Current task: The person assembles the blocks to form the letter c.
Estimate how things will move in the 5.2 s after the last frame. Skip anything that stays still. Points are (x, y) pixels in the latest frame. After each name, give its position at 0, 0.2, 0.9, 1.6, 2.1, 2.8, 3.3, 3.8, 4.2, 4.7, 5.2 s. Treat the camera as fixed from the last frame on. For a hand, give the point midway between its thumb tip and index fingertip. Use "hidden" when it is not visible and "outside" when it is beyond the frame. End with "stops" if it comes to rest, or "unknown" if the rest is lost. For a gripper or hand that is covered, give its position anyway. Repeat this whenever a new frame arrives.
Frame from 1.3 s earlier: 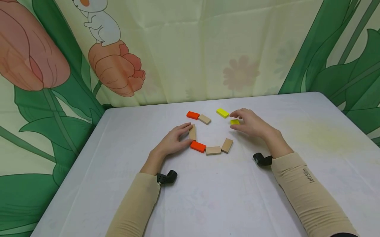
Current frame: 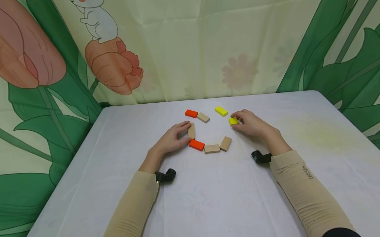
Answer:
yellow square block: (233, 121) (234, 121) (234, 122) (232, 123) (229, 125) (228, 129) (227, 130) stops
right hand: (234, 122) (235, 123) (236, 123) (234, 124) (232, 126) (230, 130) stops

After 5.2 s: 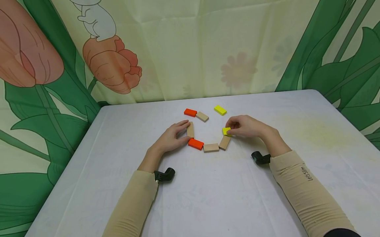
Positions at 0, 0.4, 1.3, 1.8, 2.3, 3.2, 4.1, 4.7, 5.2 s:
right hand: (230, 132) (230, 132) (229, 128) (228, 123) (225, 120) (218, 114) (207, 112) (203, 110) (199, 108)

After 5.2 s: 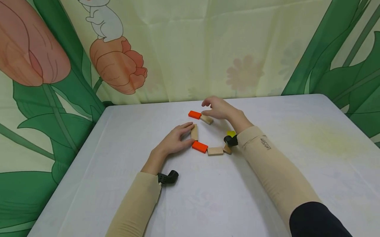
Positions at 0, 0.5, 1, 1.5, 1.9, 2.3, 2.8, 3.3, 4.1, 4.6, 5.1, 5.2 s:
right hand: (204, 110) (200, 109) (201, 110) (199, 112) (197, 114) (198, 116) (199, 116) (199, 117) (201, 118) stops

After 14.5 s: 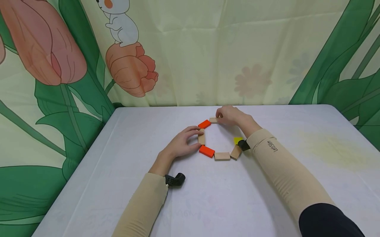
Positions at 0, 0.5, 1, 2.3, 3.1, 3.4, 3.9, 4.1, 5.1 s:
right hand: (220, 120) (220, 119) (221, 118) (232, 118) (234, 120) stops

